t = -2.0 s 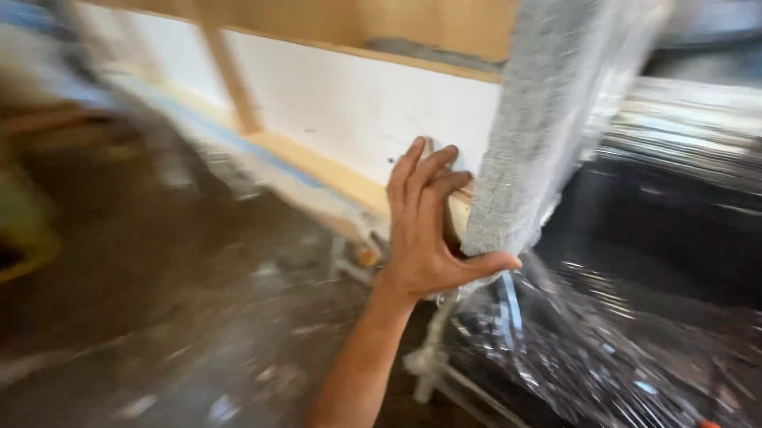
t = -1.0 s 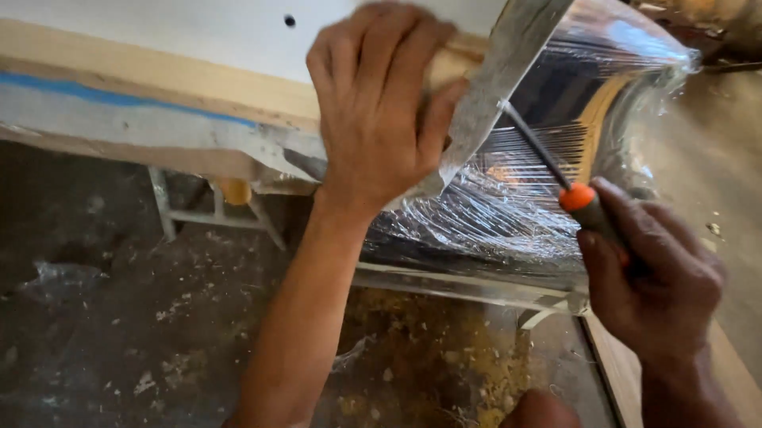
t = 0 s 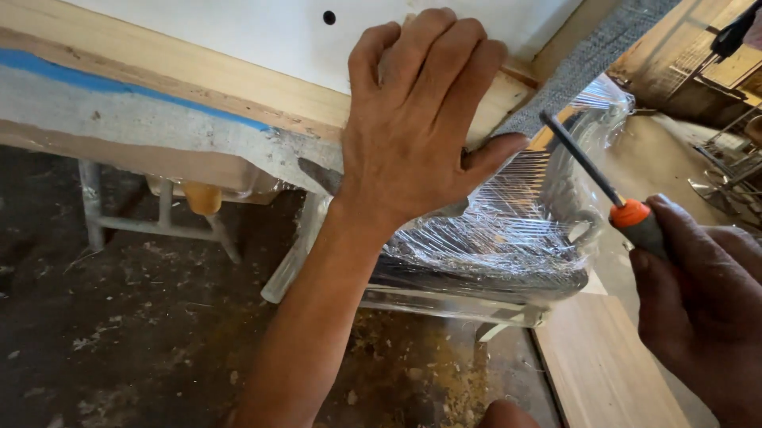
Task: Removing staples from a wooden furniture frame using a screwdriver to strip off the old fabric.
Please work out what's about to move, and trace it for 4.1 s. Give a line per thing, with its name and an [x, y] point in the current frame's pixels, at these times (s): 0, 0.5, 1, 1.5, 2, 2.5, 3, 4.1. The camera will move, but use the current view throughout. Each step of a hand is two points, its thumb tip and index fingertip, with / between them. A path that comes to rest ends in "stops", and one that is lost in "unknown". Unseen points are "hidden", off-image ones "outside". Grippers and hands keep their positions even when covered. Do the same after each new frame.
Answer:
screwdriver with orange and gray handle: [629, 214] [638, 216] [597, 200] [576, 188] [565, 194] [553, 190] [538, 214] [653, 192]
left hand: [534, 137]/[495, 51] [537, 145]/[492, 51] [532, 158]/[491, 53] [534, 130]/[504, 48] [553, 134]/[513, 50] [567, 142]/[530, 54] [596, 129]/[535, 50] [554, 113]/[494, 57]
right hand: [645, 249]/[658, 200] [650, 245]/[670, 205] [614, 220]/[608, 190] [582, 210]/[594, 177] [555, 221]/[573, 198] [578, 198]/[526, 212] [560, 220]/[524, 229] [671, 215]/[691, 182]

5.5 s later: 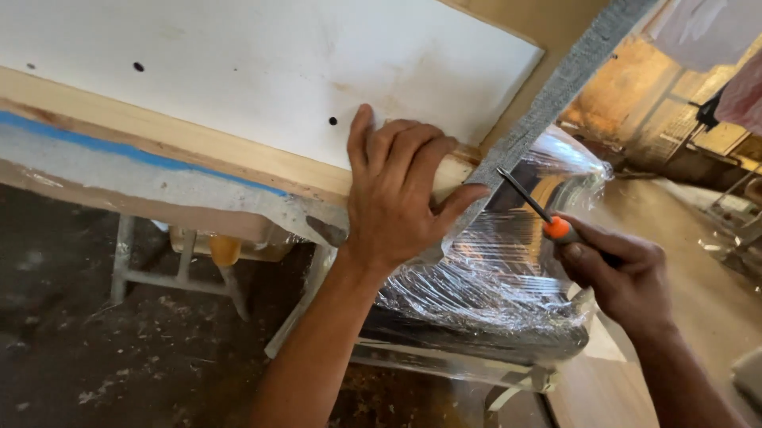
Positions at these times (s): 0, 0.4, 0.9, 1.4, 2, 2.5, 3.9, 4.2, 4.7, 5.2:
screwdriver with orange and gray handle: [556, 227] [558, 229] [551, 224] [544, 232] [537, 234] [525, 223] [591, 233] [599, 230] [610, 229] [563, 211]
left hand: [489, 190]/[450, 146] [489, 189]/[449, 145] [490, 189]/[450, 145] [493, 192]/[452, 145] [493, 193]/[453, 145] [493, 193]/[453, 144] [493, 166]/[477, 172] [487, 170]/[473, 182] [483, 167]/[466, 187] [481, 167]/[466, 183]
right hand: [565, 246]/[563, 216] [563, 246]/[575, 218] [564, 242]/[560, 215] [549, 252]/[560, 223] [544, 263]/[532, 245] [548, 227]/[511, 249] [604, 255]/[613, 213] [611, 251]/[619, 211] [618, 248]/[631, 212] [574, 230]/[564, 200]

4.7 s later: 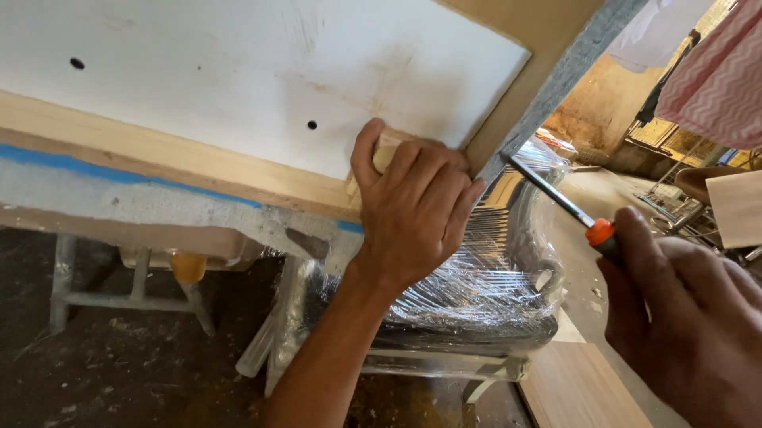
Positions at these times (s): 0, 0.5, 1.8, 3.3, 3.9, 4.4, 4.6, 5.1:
screwdriver with orange and gray handle: [600, 232] [545, 212] [518, 207] [603, 217] [618, 203] [568, 208] [583, 212] [539, 205]
left hand: [481, 175]/[461, 194] [481, 175]/[462, 191] [480, 178]/[463, 188] [497, 162]/[461, 175] [496, 149]/[463, 175] [491, 155]/[463, 175] stops
right hand: [608, 250]/[620, 215] [556, 231]/[545, 201] [540, 207]/[510, 232] [612, 237]/[624, 205] [628, 221]/[622, 199] [575, 232]/[586, 196] [590, 226]/[600, 202] [549, 224]/[548, 191]

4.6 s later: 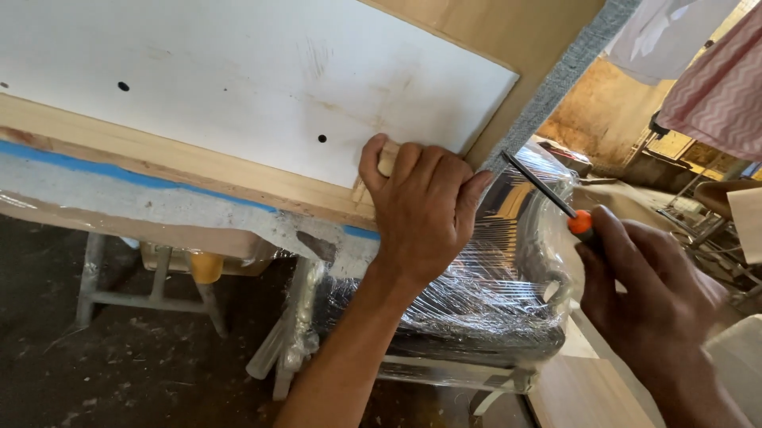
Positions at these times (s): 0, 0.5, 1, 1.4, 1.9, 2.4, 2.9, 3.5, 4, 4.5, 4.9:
screwdriver with orange and gray handle: [580, 222] [540, 215] [537, 213] [530, 229] [594, 240] [592, 216] [570, 210] [572, 214] [555, 218] [559, 225] [562, 207]
right hand: [587, 236]/[595, 213] [549, 234]/[549, 203] [542, 230]/[530, 216] [548, 225]/[501, 249] [588, 262]/[594, 246] [596, 227]/[609, 201] [583, 229]/[581, 198] [567, 230]/[588, 200] [553, 240]/[565, 208] [557, 244]/[571, 210] [557, 218]/[580, 193]

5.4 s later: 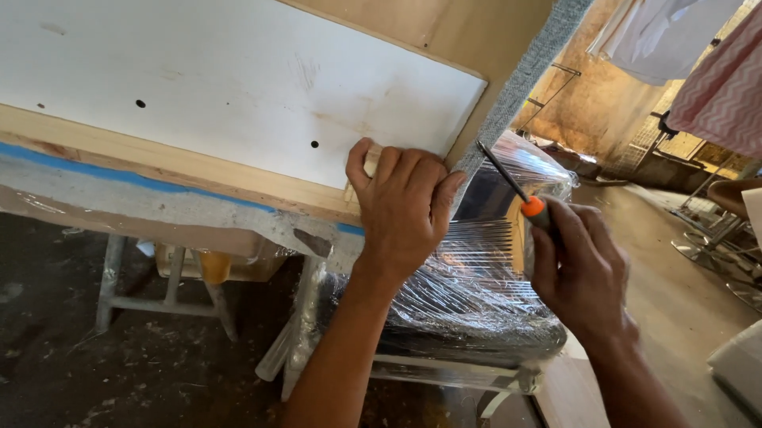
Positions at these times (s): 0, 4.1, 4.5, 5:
screwdriver with orange and gray handle: [532, 207] [536, 311] [588, 198] [577, 185]
left hand: [462, 171]/[443, 183] [528, 135]/[494, 144] [494, 142]/[470, 156] [483, 143]/[458, 161]
right hand: [539, 230]/[547, 200] [555, 313]/[567, 287] [592, 227]/[609, 188] [587, 205]/[596, 166]

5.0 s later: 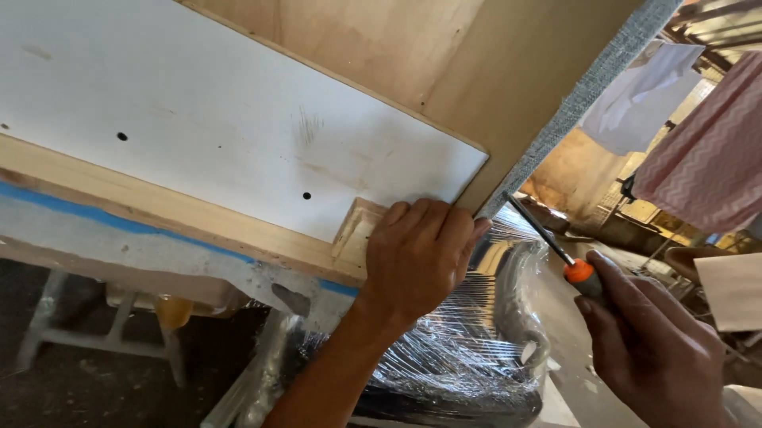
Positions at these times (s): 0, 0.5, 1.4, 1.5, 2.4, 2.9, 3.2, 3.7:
screwdriver with orange and gray handle: [577, 271] [584, 268] [558, 266] [559, 265] [540, 260] [537, 266] [532, 267] [524, 273]
right hand: [587, 293]/[598, 255] [593, 278]/[603, 253] [559, 284]/[574, 252] [561, 281]/[576, 250] [548, 283]/[549, 257] [549, 287]/[546, 259] [548, 292]/[542, 258] [544, 298]/[534, 267]

